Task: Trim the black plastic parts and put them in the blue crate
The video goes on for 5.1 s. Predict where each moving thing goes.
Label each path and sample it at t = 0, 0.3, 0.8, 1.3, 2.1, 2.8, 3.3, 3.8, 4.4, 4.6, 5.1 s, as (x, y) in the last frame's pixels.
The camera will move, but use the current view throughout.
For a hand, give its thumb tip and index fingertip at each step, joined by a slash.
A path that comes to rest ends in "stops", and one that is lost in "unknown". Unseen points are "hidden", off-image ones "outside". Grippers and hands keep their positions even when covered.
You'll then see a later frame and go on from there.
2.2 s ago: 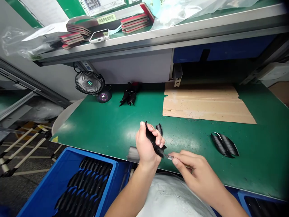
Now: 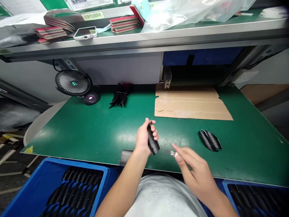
curved black plastic part: (152, 140) (154, 142) (156, 141) (155, 140) (147, 129) stops
curved black plastic part: (206, 140) (206, 140) (206, 140) (206, 140) (206, 140) (168, 134) (163, 139) (165, 142) (169, 144) (167, 142) (186, 135)
white utility knife: (176, 155) (167, 158) (168, 153) (185, 155) (193, 151) (197, 154) (172, 151) (171, 153) (172, 152) (172, 148) (197, 144)
left hand: (150, 118)/(155, 123) (144, 114)/(150, 122) (143, 116)/(151, 122) (143, 115)/(149, 121) (138, 124)/(138, 124) (167, 118)/(162, 124) (141, 121)/(145, 139) (140, 127)/(145, 146) (143, 129)/(148, 148) (139, 126)/(145, 144) (169, 126)/(166, 125)
right hand: (178, 157)/(172, 144) (171, 161)/(163, 156) (171, 154)/(166, 155) (171, 154)/(174, 146) (190, 147)/(188, 152) (189, 153)/(184, 139) (171, 152)/(165, 139) (170, 153)/(162, 146) (175, 154)/(166, 154) (179, 159)/(171, 146) (191, 142)/(191, 146)

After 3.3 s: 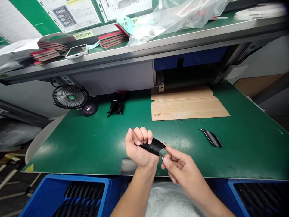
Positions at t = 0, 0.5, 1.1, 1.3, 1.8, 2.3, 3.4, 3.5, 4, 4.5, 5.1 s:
curved black plastic part: (138, 136) (138, 136) (138, 136) (138, 136) (138, 136) (138, 136) (138, 136) (138, 136) (138, 136) (138, 136) (133, 140)
curved black plastic part: (153, 146) (152, 150) (154, 152) (153, 150) (182, 138) (195, 147) stops
curved black plastic part: (211, 138) (211, 138) (211, 138) (211, 138) (211, 138) (201, 130) (158, 154) (158, 155) (164, 152) (185, 143) (193, 147)
white utility knife: (167, 157) (165, 158) (167, 157) (166, 154) (196, 145) (220, 142) (173, 158) (173, 158) (188, 157) (208, 168) (210, 152)
left hand: (131, 130)/(137, 147) (129, 136)/(137, 155) (132, 139)/(140, 157) (130, 135)/(137, 152) (164, 130)/(162, 130) (185, 130)/(177, 126) (138, 140)/(145, 156) (138, 140)/(146, 156) (149, 136)/(155, 150) (185, 146)/(181, 138) (145, 148)/(149, 145)
right hand: (165, 158)/(160, 144) (164, 159)/(156, 153) (169, 159)/(161, 160) (175, 164)/(165, 152) (189, 143)/(189, 148) (210, 138)/(207, 140) (174, 159)/(165, 157) (176, 159)/(166, 156) (176, 155)/(176, 150) (199, 156)/(198, 153) (202, 151)/(203, 142)

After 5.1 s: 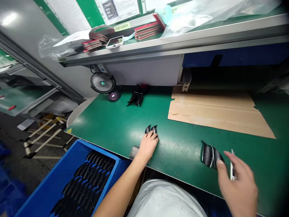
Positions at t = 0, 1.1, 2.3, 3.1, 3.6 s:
curved black plastic part: (148, 130) (124, 160) (130, 154) (135, 157) (127, 153)
white utility knife: (233, 168) hidden (209, 174) stops
left hand: (156, 141)/(161, 140) (119, 141)/(121, 140) stops
right hand: (221, 164)/(225, 155) (144, 165)/(140, 158) (147, 159)/(146, 153) (145, 155)/(145, 150) (144, 159)/(142, 152)

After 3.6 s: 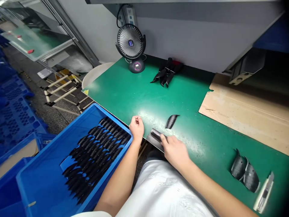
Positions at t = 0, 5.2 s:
left hand: (140, 118)/(141, 119) (56, 164)/(54, 163)

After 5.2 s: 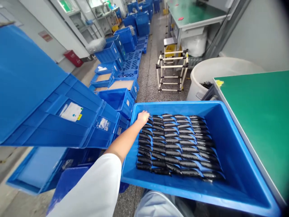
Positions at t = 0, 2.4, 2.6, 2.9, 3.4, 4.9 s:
blue plastic divider sheet: (27, 78) hidden (148, 99) (174, 140) (172, 146) hidden

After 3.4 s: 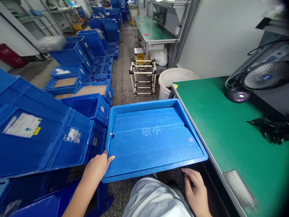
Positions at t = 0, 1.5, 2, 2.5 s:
left hand: (112, 156)/(107, 157) outside outside outside

